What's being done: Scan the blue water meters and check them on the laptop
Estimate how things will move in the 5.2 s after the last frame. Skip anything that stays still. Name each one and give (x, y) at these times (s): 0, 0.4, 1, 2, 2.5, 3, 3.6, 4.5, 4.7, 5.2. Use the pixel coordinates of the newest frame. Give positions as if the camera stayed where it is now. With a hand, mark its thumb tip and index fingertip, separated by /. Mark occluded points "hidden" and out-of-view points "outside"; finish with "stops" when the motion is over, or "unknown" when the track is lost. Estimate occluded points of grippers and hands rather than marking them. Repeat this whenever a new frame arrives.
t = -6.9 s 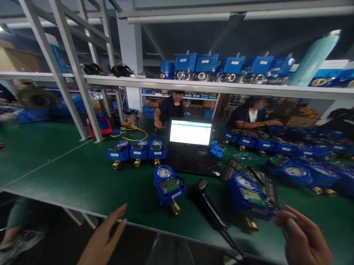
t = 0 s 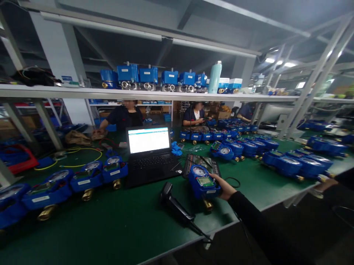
blue water meter: (203, 183) (191, 176) (128, 218) (130, 218) stops
right hand: (205, 174)/(201, 178) (194, 168)/(190, 170) (145, 189)/(140, 198) (195, 172)/(196, 166) (197, 170)/(197, 165) (197, 170)/(197, 165) (196, 171)/(195, 166) stops

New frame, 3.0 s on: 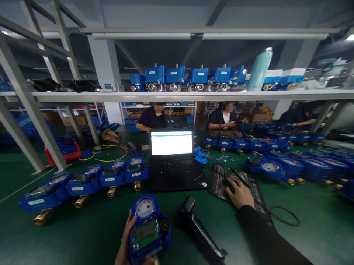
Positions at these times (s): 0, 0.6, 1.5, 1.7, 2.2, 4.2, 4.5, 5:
black handheld barcode scanner: (199, 227) (199, 227) (199, 227) (199, 227) (199, 227) outside (199, 227) (202, 223)
black computer mouse: (230, 185) (227, 186) (227, 185) (227, 185) (227, 186) (232, 196) (232, 196) (228, 187)
left hand: (150, 253)/(135, 219) (152, 258)/(135, 220) (152, 259)/(135, 219) (153, 260)/(135, 219) (153, 259)/(135, 219) (154, 261)/(137, 218) (152, 256)/(136, 217) (152, 257)/(136, 220)
right hand: (228, 186)/(227, 179) (225, 187)/(224, 180) (225, 187)/(223, 180) (225, 187)/(224, 180) (225, 188)/(224, 180) outside/(197, 263) (202, 234)/(197, 213) (224, 187)/(224, 179)

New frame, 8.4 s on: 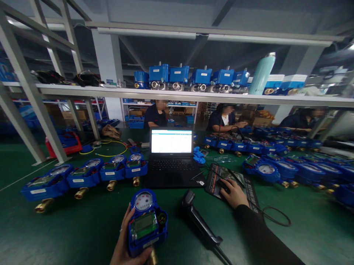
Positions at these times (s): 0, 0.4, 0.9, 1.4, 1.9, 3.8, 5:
black handheld barcode scanner: (197, 218) (197, 218) (197, 218) (197, 218) (197, 218) outside (193, 217)
black computer mouse: (225, 185) (224, 186) (224, 186) (224, 186) (224, 186) (226, 194) (225, 185)
right hand: (221, 188)/(220, 180) (221, 187)/(220, 180) (221, 187)/(220, 180) (221, 187)/(220, 179) (222, 187)/(220, 180) outside/(192, 249) (223, 187)/(222, 180)

